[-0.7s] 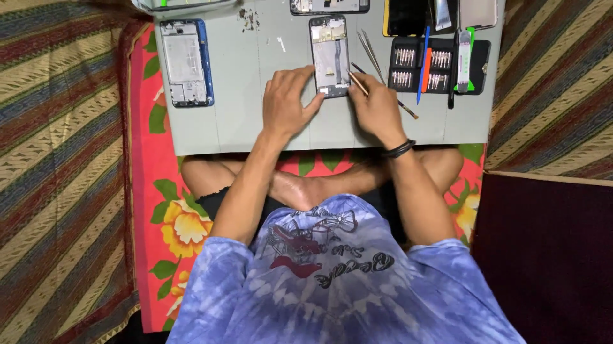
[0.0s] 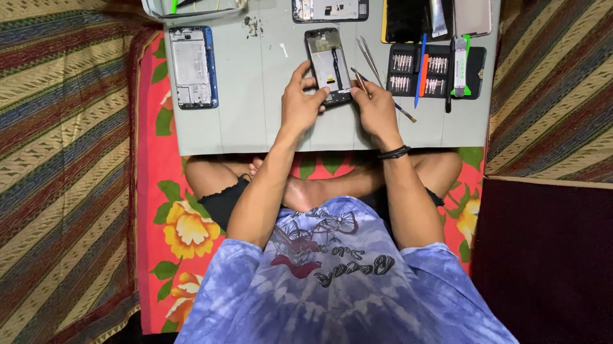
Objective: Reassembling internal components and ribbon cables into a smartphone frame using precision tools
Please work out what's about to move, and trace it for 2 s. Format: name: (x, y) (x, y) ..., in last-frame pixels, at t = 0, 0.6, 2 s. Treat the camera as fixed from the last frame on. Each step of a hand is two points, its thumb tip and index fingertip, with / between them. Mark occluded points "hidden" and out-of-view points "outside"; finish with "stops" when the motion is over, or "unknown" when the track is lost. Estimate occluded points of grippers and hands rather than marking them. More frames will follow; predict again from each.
black smartphone frame with ribbon cable: (329, 66) (309, 72) (298, 87)
metal precision screwdriver: (363, 86) (366, 98) (358, 119)
left hand: (325, 92)/(307, 64) (293, 74)/(327, 53) (292, 116)/(307, 65)
right hand: (355, 92)/(353, 86) (358, 108)/(355, 112) (365, 123)/(360, 114)

